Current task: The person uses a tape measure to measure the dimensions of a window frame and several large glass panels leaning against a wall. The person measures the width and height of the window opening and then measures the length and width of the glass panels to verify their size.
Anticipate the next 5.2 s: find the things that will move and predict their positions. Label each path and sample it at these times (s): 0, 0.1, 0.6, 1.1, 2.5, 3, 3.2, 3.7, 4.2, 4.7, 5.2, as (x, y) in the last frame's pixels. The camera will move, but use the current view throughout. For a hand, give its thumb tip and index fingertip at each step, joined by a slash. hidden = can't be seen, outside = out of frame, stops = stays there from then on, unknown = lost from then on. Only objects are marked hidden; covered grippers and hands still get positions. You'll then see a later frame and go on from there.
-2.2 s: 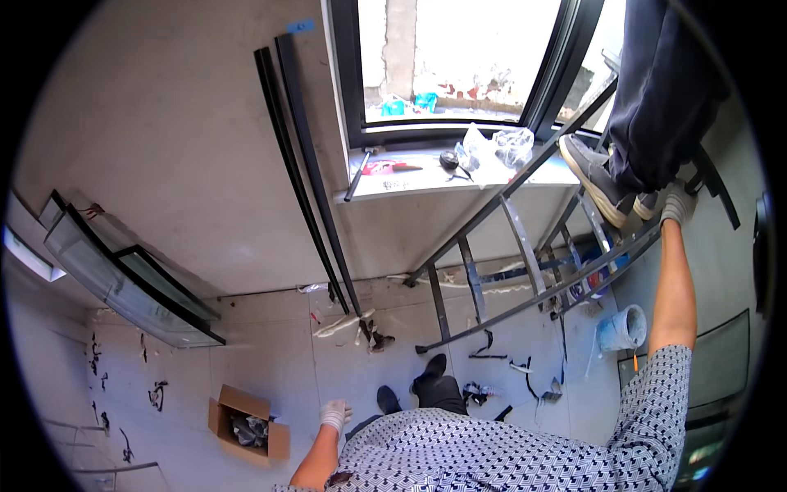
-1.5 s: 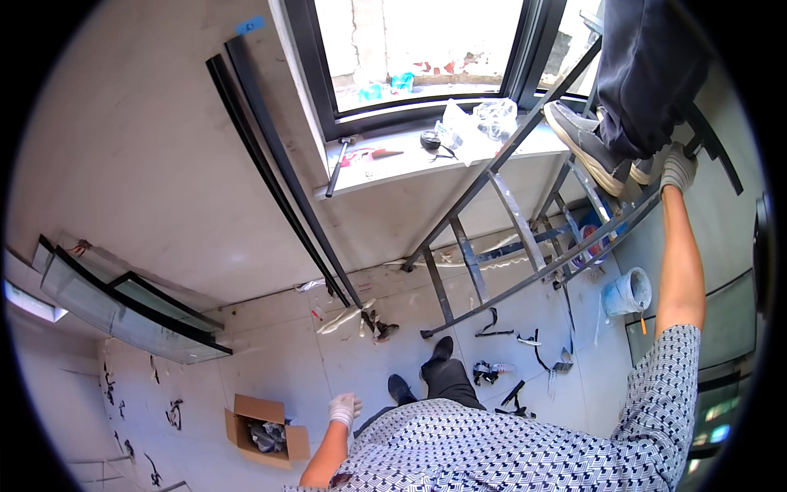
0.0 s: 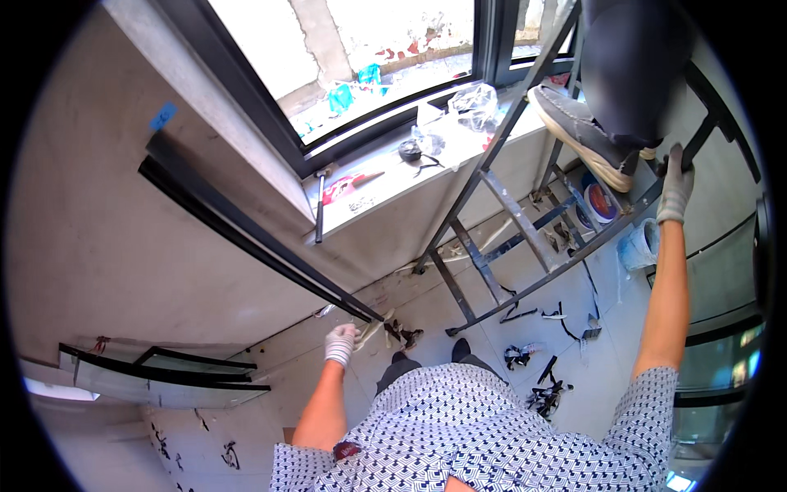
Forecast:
black tape measure: (409, 151) (409, 151) (409, 151) (409, 151) (393, 161) (350, 288) (331, 291) (331, 303) (328, 279) (338, 264) (345, 279)
left hand: (351, 324)/(354, 325) (352, 346)/(355, 347) (307, 379)/(311, 380) (315, 391)/(318, 392) (333, 314)/(335, 312) (336, 301)/(345, 300) (323, 304)/(333, 303) (289, 311)/(298, 312) (307, 288)/(303, 267) (340, 259)/(335, 239) (341, 264)/(341, 254)
right hand: (678, 145)/(675, 152) (669, 175)/(668, 177) (459, 316)/(465, 319) (424, 247)/(431, 251) (382, 163)/(397, 153) (337, 297)/(334, 288) (323, 303)/(322, 298) (331, 315)/(323, 311) (315, 278)/(314, 282) (335, 244)/(332, 245) (331, 222)/(329, 231)

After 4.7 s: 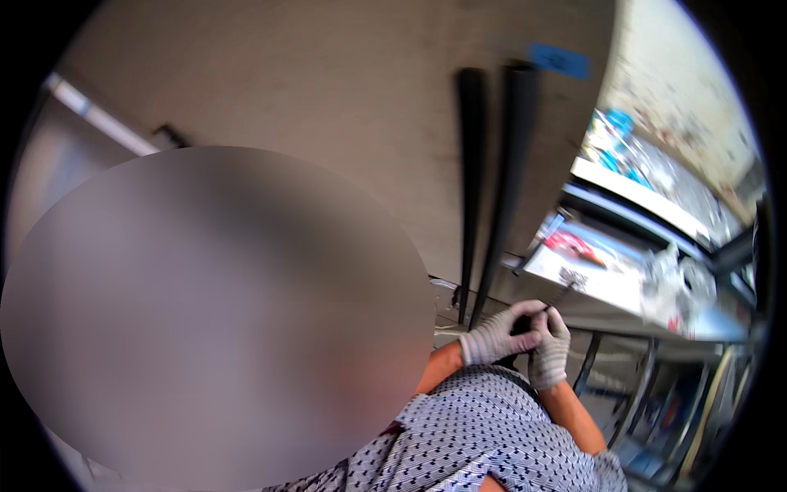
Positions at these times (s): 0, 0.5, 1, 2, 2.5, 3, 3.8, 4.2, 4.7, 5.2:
black tape measure: (523, 327) (513, 339) (475, 342) (529, 307) (480, 283) (533, 312) (518, 281) (534, 272) (483, 300) (501, 309)
left hand: (538, 342)/(540, 305) (526, 331)/(529, 314) (470, 329)/(470, 324) (478, 293)/(469, 297) (378, 304)/(361, 298) (518, 287)/(516, 299) (521, 246)/(528, 263) (549, 232)/(554, 249) (473, 290)/(464, 292) (507, 274)/(504, 289)
right hand: (538, 311)/(534, 308) (553, 292)/(543, 295) (710, 257)/(705, 253) (710, 241)/(707, 246) (706, 250)/(703, 254) (701, 245)/(699, 248) (705, 240)/(702, 242) stops

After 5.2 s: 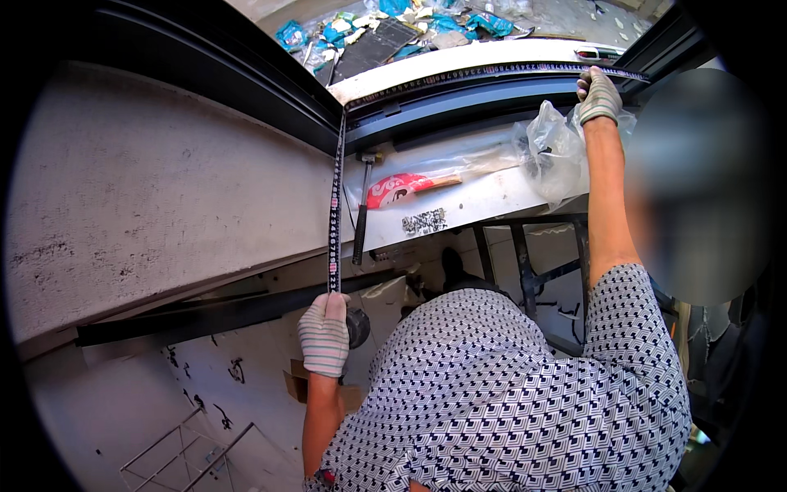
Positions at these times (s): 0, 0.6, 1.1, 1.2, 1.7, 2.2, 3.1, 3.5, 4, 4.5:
black tape measure: (353, 327) (356, 301) (352, 306) stops
left hand: (335, 295)/(347, 302) (330, 268)/(350, 276) (319, 273)/(338, 279) (324, 273)/(341, 281) stops

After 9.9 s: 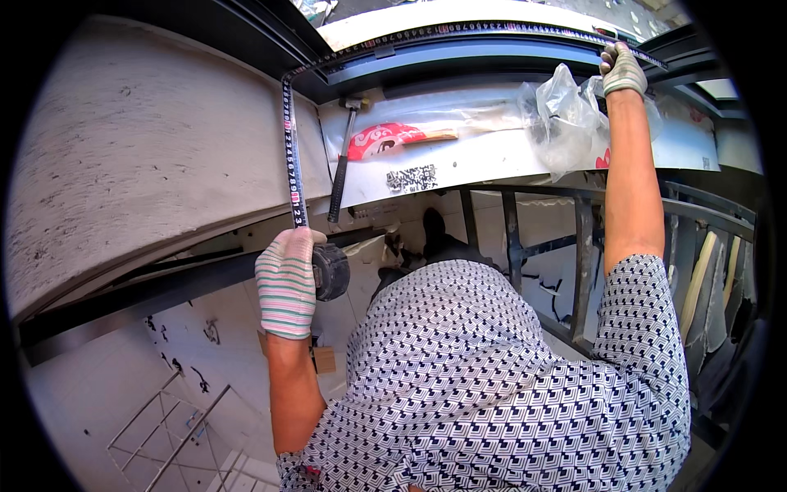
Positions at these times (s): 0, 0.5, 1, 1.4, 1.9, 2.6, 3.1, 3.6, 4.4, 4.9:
black tape measure: (328, 272) (346, 285) (374, 288) (373, 291) (376, 286) (409, 234) (461, 242) (472, 295) (549, 386) (563, 395)
left hand: (300, 228)/(322, 241) (328, 245)/(340, 254) (356, 260)/(353, 263) (363, 263)/(366, 264) (370, 257)/(371, 258) (436, 196)/(436, 201) (470, 222)/(471, 228) (490, 243)/(486, 250) (587, 344)/(578, 347) (618, 331)/(612, 336)
right hand: (616, 41)/(612, 44) (624, 40)/(620, 41) (584, 20)/(572, 25) (496, 116)/(486, 125) (408, 205)/(403, 204) (403, 217)/(400, 189) (451, 236)/(466, 210) (464, 286)/(464, 274) (547, 375)/(544, 370) (555, 383)/(550, 381)

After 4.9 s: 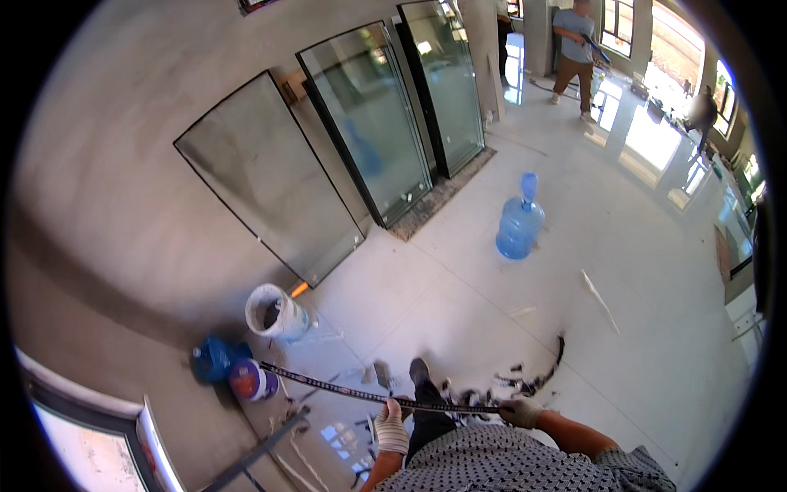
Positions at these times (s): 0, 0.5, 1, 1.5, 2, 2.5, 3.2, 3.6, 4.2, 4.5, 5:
black tape measure: (512, 412) (446, 288) (432, 222) (390, 134) (326, 105) (335, 91) (341, 95) (340, 95) (344, 99) (356, 93) (425, 70)
left hand: (391, 399)/(403, 399) (326, 273)/(333, 275) (321, 234)/(325, 235) (298, 174)/(303, 175) (250, 162)/(254, 163) (246, 163)/(251, 163) (248, 156)/(251, 157) (247, 150)/(251, 153) (245, 154)/(249, 154) (254, 139)/(259, 141) (334, 99)/(337, 101)
right hand: (501, 415)/(501, 414) (444, 296)/(445, 299) (431, 235)/(431, 236) (392, 144)/(394, 143) (322, 106)/(324, 105) (333, 93)/(336, 92) (339, 96)/(346, 97) (340, 97)/(346, 98) (340, 97)/(345, 98) (356, 94)/(362, 97) (429, 79)/(433, 82)

